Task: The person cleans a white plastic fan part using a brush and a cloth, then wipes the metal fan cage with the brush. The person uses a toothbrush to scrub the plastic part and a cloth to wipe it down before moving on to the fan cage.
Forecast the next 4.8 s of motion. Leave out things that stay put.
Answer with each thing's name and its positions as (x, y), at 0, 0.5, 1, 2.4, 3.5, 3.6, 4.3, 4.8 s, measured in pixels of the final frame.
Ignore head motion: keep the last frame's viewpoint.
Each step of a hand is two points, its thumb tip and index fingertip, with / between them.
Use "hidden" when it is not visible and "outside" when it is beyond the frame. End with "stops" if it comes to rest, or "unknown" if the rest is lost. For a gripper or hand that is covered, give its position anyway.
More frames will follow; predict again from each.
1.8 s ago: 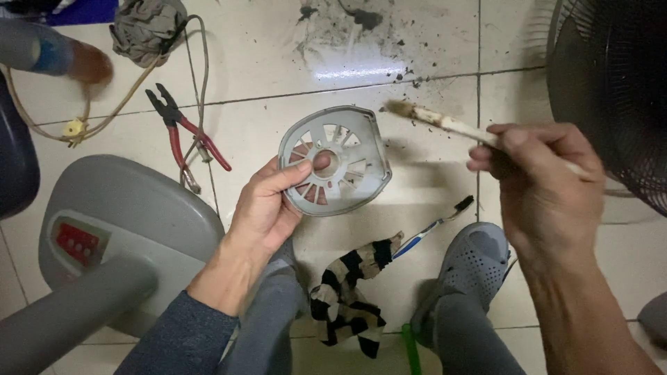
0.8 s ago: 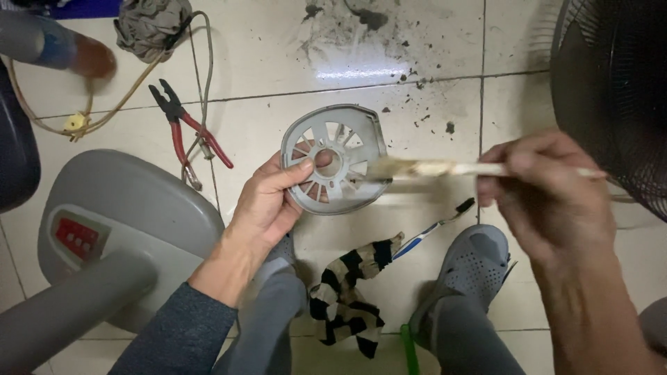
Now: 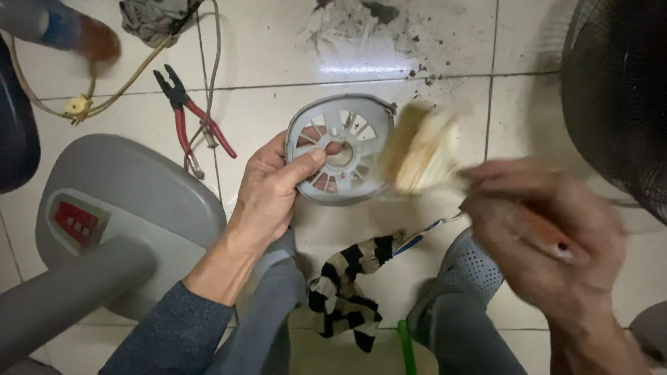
white slotted plastic fan cover: (340, 150) (340, 149) (343, 142) (364, 152) (347, 184) (348, 193) (344, 189) (351, 186)
wide paintbrush: (464, 182) (440, 190) (438, 173) (404, 195) (428, 173) (427, 186) (416, 201) (446, 179)
left hand: (324, 155)/(330, 142) (328, 155)/(334, 138) (327, 144)/(338, 127) (342, 196)/(357, 162) (345, 178)/(360, 154) (346, 187)/(360, 147) (347, 198)/(373, 140) (348, 190)/(364, 157)
right hand: (470, 207)/(480, 191) (446, 219)/(451, 201) (438, 184)/(447, 177) (413, 217)/(423, 195) (437, 202)/(441, 205) (436, 225)/(439, 205) (432, 232)/(430, 229) (456, 210)/(469, 206)

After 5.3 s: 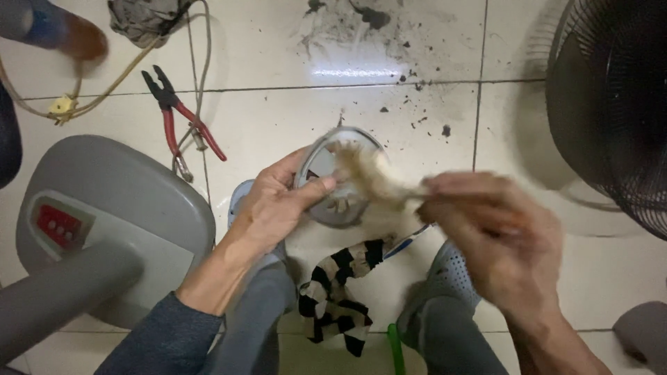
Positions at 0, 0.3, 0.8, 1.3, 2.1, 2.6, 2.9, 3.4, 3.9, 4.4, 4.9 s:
white slotted plastic fan cover: (340, 177) (335, 176) (341, 176) (324, 165) (334, 169) (260, 155) (222, 141) (211, 146) (208, 151) (237, 152) (260, 152)
wide paintbrush: (417, 195) (406, 196) (382, 216) (451, 183) (375, 219) (529, 167) (399, 226) (358, 123) (393, 94) (431, 91) (407, 87)
left hand: (332, 187)/(334, 141) (310, 158)/(327, 154) (299, 141)/(334, 144) (273, 134)/(310, 137) (293, 141)/(329, 142) (201, 137)/(235, 132) (156, 129)/(198, 135) (141, 137)/(182, 136) (139, 139)/(184, 136) (172, 138)/(206, 138) (203, 134)/(235, 136)
right hand: (430, 213)/(436, 194) (414, 223)/(422, 200) (399, 240)/(398, 225) (471, 191)/(480, 186) (389, 251)/(388, 238) (575, 171)/(588, 165) (397, 213)/(398, 207) (352, 123)/(361, 115) (391, 86)/(396, 71) (424, 98)/(424, 87) (408, 86)/(415, 74)

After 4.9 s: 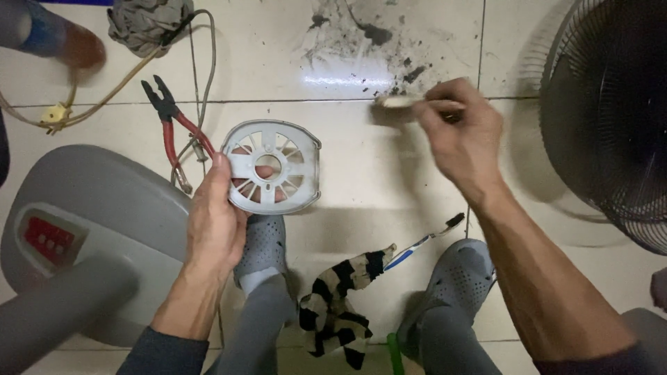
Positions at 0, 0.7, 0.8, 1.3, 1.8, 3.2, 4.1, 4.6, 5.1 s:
white slotted plastic fan cover: (271, 168) (333, 157) (332, 156) (353, 149) (352, 148) (320, 148) (314, 150) (321, 151) (330, 178)
wide paintbrush: (417, 107) (422, 152) (433, 152) (384, 200) (388, 196) (403, 203) (494, 145) (449, 189) (489, 147)
left hand: (216, 150)/(245, 151) (305, 149)/(321, 146) (303, 149)/(314, 143) (320, 146)/(335, 134) (321, 150)/(335, 142) (305, 191)/(306, 180) (299, 179)/(314, 169) (308, 176)/(312, 172) (311, 184)/(321, 178)
right hand: (418, 106)/(425, 95) (448, 181)/(430, 163) (449, 179)/(440, 166) (395, 224)/(393, 205) (413, 220)/(402, 209) (452, 213)/(449, 207) (518, 170)/(524, 160) (497, 196)/(499, 185) (525, 156)/(533, 149)

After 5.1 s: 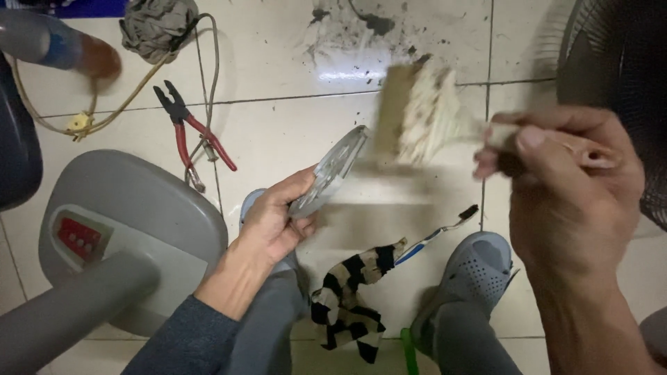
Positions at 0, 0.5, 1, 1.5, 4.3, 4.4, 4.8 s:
white slotted plastic fan cover: (330, 172) (337, 192) (349, 237) (351, 222) (260, 203) (242, 205) (207, 208)
wide paintbrush: (483, 132) (502, 122) (473, 172) (429, 194) hidden (576, 243) (529, 256)
left hand: (311, 178)/(323, 173) (311, 178)/(322, 168) (343, 197)/(360, 185) (350, 208)/(355, 185) (250, 208)/(243, 206) (235, 213)/(230, 207) (199, 217)/(191, 206)
right hand: (521, 140)/(531, 131) (545, 140)/(556, 122) (516, 139)/(531, 140) (487, 173)/(471, 182) unknown

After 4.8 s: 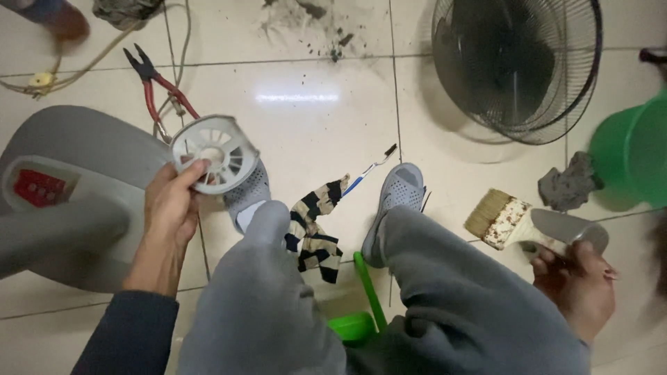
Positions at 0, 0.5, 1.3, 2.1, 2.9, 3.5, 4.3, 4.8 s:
white slotted plastic fan cover: (214, 155) (241, 123) (303, 131) (334, 153) (334, 157) (340, 161) stops
wide paintbrush: (532, 234) (534, 270) (521, 291) (502, 304) stops
blue and white toothbrush: (367, 172) (367, 172) (367, 172) (445, 205) (414, 182) (426, 190) (430, 178) (417, 190)
left hand: (206, 162)/(199, 152) (229, 129)/(221, 127) (293, 141)/(286, 130) (323, 153)/(315, 144) (324, 148)/(318, 140) (335, 153)/(326, 144) stops
right hand: (581, 241)/(569, 251) (551, 264)/(555, 264) (523, 284)/(533, 297) (426, 210)/(442, 219) (438, 213)/(426, 188) (438, 217)/(422, 200) (439, 219)/(428, 204) (440, 232)/(428, 211)

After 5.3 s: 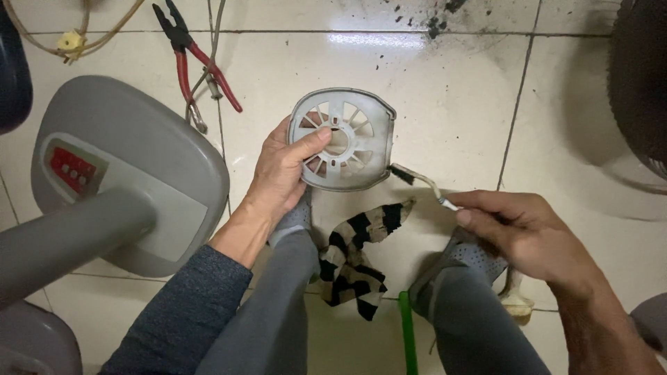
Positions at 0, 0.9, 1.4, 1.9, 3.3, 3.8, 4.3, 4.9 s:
white slotted plastic fan cover: (341, 140) (354, 145) (355, 150) (351, 147) (355, 147) (365, 163) (363, 155) (371, 162)
blue and white toothbrush: (445, 202) (443, 167) (436, 177) (434, 200) (431, 173) (456, 155) (458, 156) (438, 155)
left hand: (328, 134)/(320, 117) (344, 138)/(337, 127) (348, 142)/(342, 128) (345, 140)/(338, 129) (345, 138)/(336, 130) (349, 155)/(349, 145) (358, 148)/(344, 135) (372, 159)/(360, 144)
right hand: (460, 220)/(441, 203) (451, 193)/(446, 165) (448, 202)/(444, 172) (447, 215)/(436, 191) (434, 195)/(436, 171) (462, 165)/(472, 145) (458, 168)/(468, 148) (443, 166)/(450, 149)

